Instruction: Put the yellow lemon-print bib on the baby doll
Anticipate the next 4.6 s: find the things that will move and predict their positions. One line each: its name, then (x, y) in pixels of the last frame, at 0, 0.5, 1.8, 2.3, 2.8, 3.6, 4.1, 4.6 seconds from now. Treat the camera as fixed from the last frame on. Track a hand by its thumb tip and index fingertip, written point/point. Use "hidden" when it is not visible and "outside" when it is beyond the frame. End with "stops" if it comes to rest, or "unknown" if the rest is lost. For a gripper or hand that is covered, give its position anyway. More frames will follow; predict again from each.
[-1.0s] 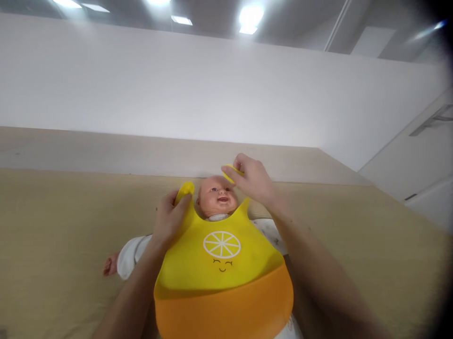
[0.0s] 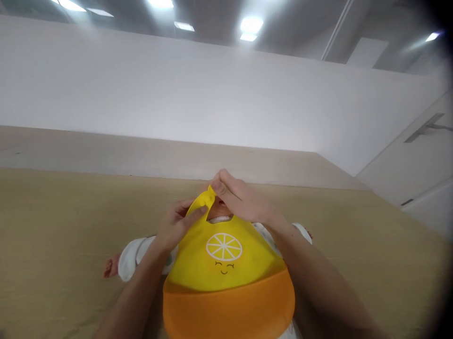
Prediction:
yellow lemon-print bib: (226, 275) (227, 275) (245, 255) (354, 246) (357, 252) (384, 261) stops
left hand: (207, 208)/(208, 210) (208, 210)/(208, 215) (169, 192)/(177, 195) (182, 195)/(188, 198) (187, 197)/(191, 199) (192, 202)/(197, 207) (194, 203)/(195, 214) unknown

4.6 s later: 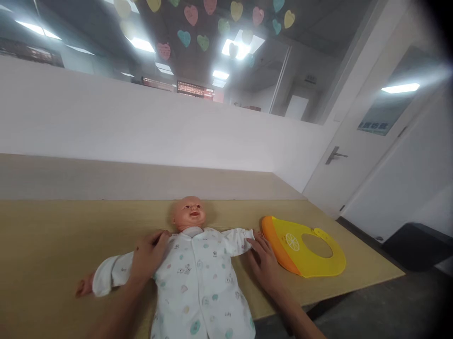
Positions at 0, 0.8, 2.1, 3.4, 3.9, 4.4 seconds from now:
right hand: (252, 251)/(246, 240) (251, 241)/(260, 248) unknown

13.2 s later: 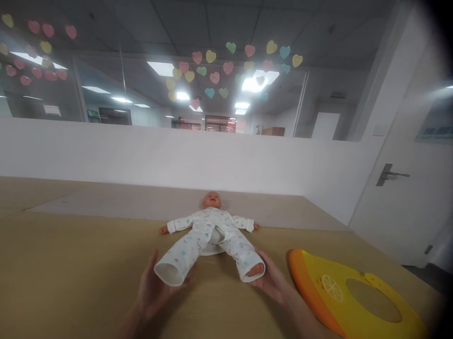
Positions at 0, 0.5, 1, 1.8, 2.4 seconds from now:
left hand: (159, 249)/(185, 247) (145, 307)/(167, 287) (184, 315)/(186, 288) unknown
right hand: (256, 249)/(245, 254) (272, 288)/(262, 283) (250, 326)/(244, 293) (259, 310)/(256, 310) (242, 251)/(242, 252)

